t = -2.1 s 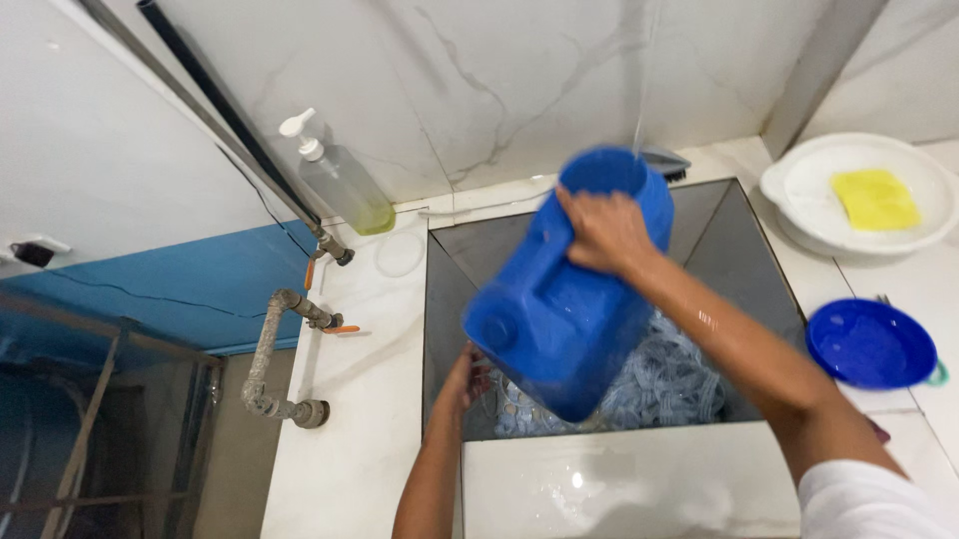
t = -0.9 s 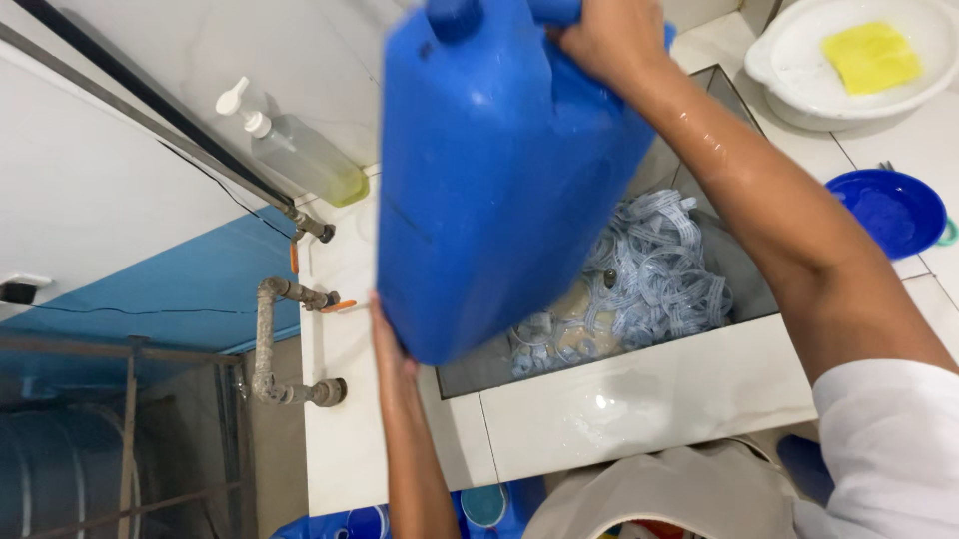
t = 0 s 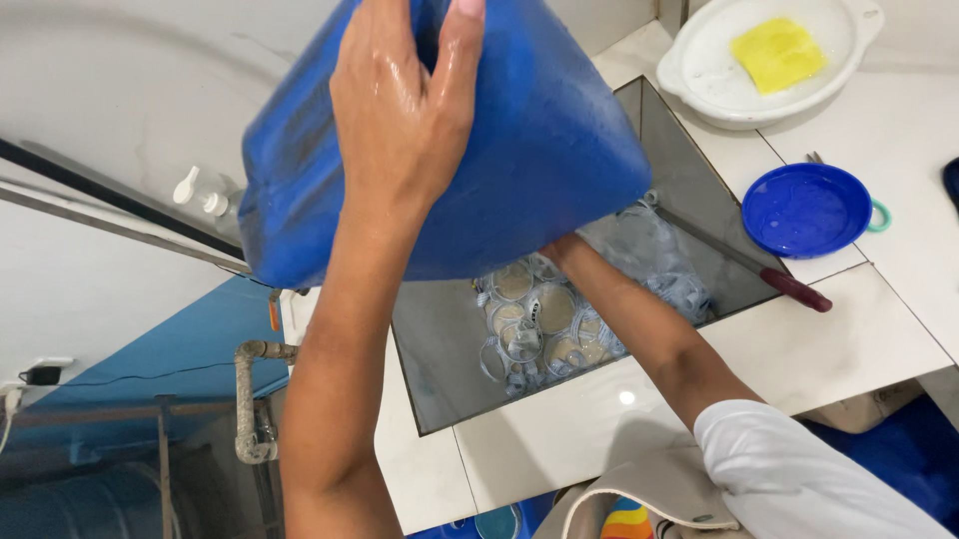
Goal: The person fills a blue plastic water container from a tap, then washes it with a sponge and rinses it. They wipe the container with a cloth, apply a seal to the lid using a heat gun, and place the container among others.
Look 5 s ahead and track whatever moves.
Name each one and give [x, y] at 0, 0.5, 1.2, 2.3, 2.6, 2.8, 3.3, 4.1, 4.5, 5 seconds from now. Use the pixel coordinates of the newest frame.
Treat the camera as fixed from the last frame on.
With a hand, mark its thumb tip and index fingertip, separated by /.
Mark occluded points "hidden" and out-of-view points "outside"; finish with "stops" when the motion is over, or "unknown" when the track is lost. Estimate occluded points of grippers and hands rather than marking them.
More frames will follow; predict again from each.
blue plastic water container: [465, 150] [512, 228] [577, 228] [581, 226] [572, 223] [505, 181] [556, 105] [620, 143] [627, 157] [595, 167]
left hand: [455, 10]/outside [372, 207]/[347, 195] [537, 191]/[539, 198] [551, 202]/[554, 210] [443, 277]/[446, 271] [371, 317]/[367, 313] [342, 321]/[333, 321] [282, 334]/[269, 331] [280, 331]/[260, 338] [285, 329]/[257, 338]
right hand: [518, 173]/[491, 184] [568, 133]/[570, 94] [542, 112]/[533, 127] [570, 210]/[539, 157] [540, 180]/[544, 133] [514, 95]/[528, 44] [584, 143]/[563, 150] [589, 193]/[568, 197] [586, 198]/[565, 199] [582, 200]/[561, 198]

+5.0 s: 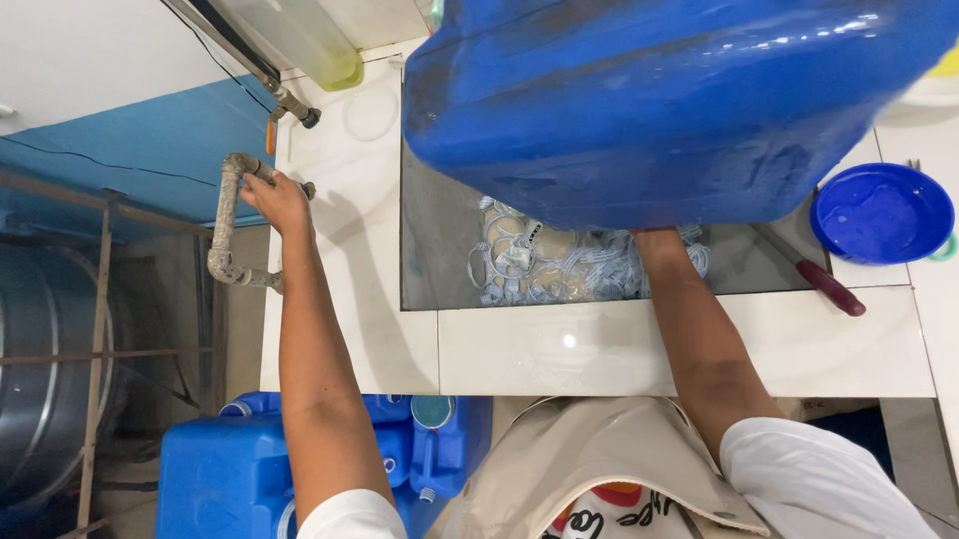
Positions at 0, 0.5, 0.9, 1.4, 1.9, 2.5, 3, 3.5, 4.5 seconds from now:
blue plastic water container: [659, 105] [601, 107] [683, 110] [634, 110] [483, 90] [645, 59] [637, 155] [652, 147] [623, 151]
left hand: [272, 164]/[237, 163] [275, 168]/[242, 165] [276, 170]/[242, 167] [291, 183]/[258, 173] [389, 131]/[413, 105] [250, 155]/[253, 142] [619, 136]/[617, 96] [686, 86]/[668, 49] [616, 101]/[589, 79]
right hand: [632, 136]/[609, 127] [626, 137]/[605, 125] [628, 140]/[608, 125] [624, 141]/[605, 123] [587, 108]/[563, 87] [775, 63]/[767, 30] [644, 120]/[654, 101] [677, 6]/[650, 6] [628, 19]/[622, 32]

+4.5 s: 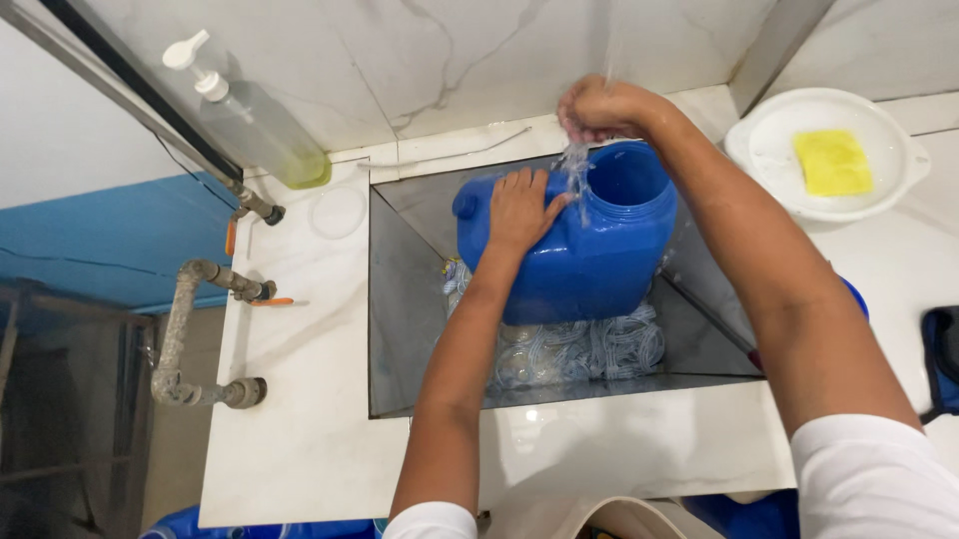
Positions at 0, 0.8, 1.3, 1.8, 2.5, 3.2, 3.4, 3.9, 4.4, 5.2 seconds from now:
blue plastic water container: [577, 240] [520, 266] [561, 248] [547, 229] [728, 147] [625, 151] [634, 166] [618, 181] [614, 167] [490, 159]
left hand: [568, 196]/[542, 177] [497, 247]/[475, 244] [573, 197]/[553, 204] [330, 268]/[337, 267] [341, 187]/[339, 176] [222, 253]/[210, 249] [227, 252]/[216, 258] [269, 284]/[259, 280] [387, 200]/[415, 180] [361, 232]/[392, 206]
right hand: [573, 131]/[570, 141] [570, 145]/[572, 164] [580, 213]/[589, 171] [539, 170]/[558, 129] [690, 199]/[666, 193] [593, 206]/[575, 204] [589, 213]/[573, 211] [578, 224]/[563, 222] [594, 212]/[579, 208] [632, 224]/[619, 219]

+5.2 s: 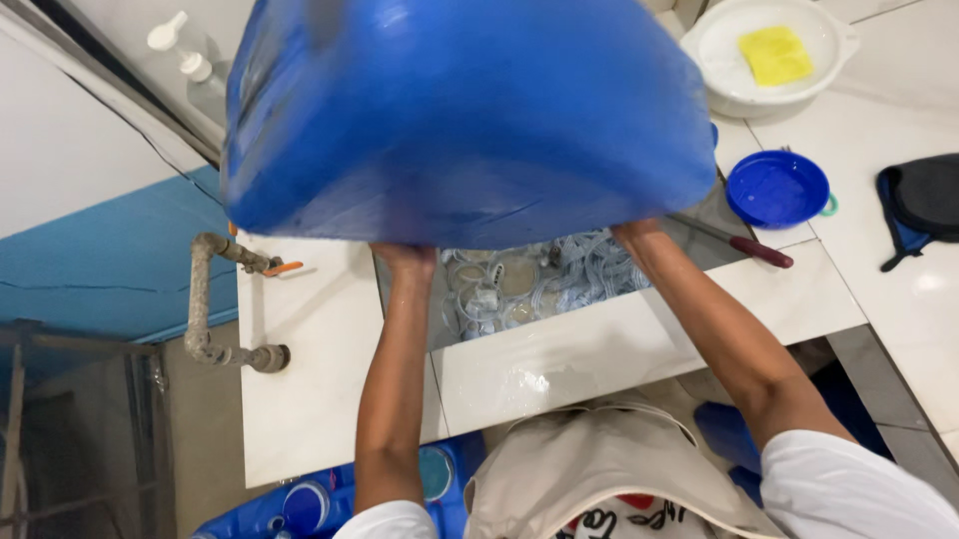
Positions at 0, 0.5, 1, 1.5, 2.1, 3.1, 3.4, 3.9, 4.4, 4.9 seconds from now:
blue plastic water container: [465, 120] [601, 91] outside outside outside outside stops
round blue lid: [776, 189] [776, 189] [776, 189] [776, 189] [776, 189] [776, 189] [733, 178] [636, 115] [546, 129] [554, 101]
left hand: [352, 211]/[377, 182] [420, 164]/[445, 133] [780, 201]/[732, 71] [915, 161]/[935, 185] [932, 292]/outside [808, 242]/[811, 239] [690, 209]/[685, 202] [606, 178]/[618, 170] [546, 125]/[548, 121] [558, 101]/[560, 89]
right hand: [606, 156]/[594, 156] [695, 172]/[682, 172] [937, 276]/[937, 272] outside outside outside outside [673, 141]/[663, 132] [559, 60]/[549, 82] [559, 49]/[548, 60]

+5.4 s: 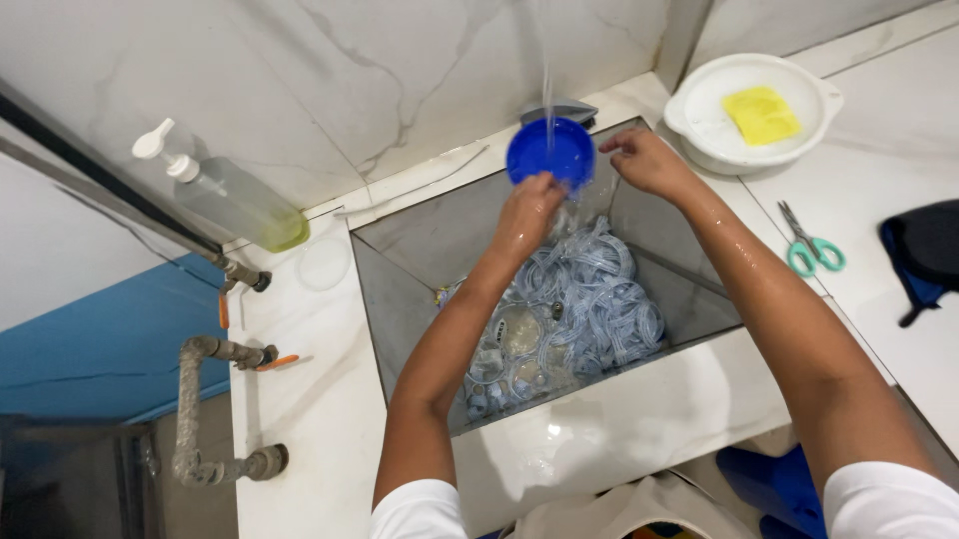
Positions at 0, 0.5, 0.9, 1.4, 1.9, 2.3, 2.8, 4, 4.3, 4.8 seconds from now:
round blue lid: [550, 154] [568, 243] outside outside outside hidden outside hidden hidden hidden
left hand: [556, 205]/[563, 193] [571, 232]/[564, 238] [871, 366]/[861, 361] outside outside outside outside outside outside outside
right hand: [617, 160]/[602, 153] [725, 279]/[716, 263] outside outside outside outside outside outside outside outside

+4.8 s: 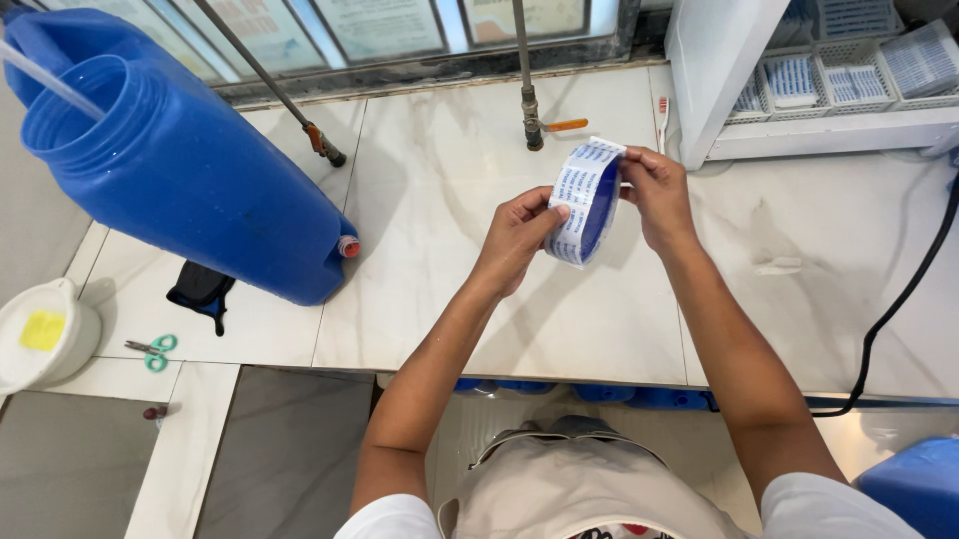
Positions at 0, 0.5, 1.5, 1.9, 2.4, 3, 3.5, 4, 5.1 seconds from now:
round blue lid: [590, 205] [595, 200] [591, 176] [566, 157] [507, 140] [463, 149] [464, 143] [468, 127] [471, 146]
white printed plastic seal: [578, 199] [589, 197] [588, 176] [566, 157] [507, 140] [463, 149] [464, 143] [464, 155] [449, 152]
red and black heat gun: hidden hidden hidden hidden [869, 39] [650, 242] [647, 246] [679, 231] [659, 187]
left hand: [566, 208]/[576, 200] [578, 207]/[588, 193] [576, 182]/[589, 172] [557, 144]/[567, 139] [488, 132]/[493, 121] [437, 146]/[442, 135] [430, 143]/[438, 133] [416, 130]/[433, 124] [425, 148]/[440, 143]
right hand: [625, 161]/[610, 153] [626, 170]/[612, 146] [729, 73]/[724, 17] outside [843, 80]/[838, 42] [631, 292]/[626, 272] [630, 296]/[623, 276] [664, 283]/[649, 263] [653, 248]/[630, 226]

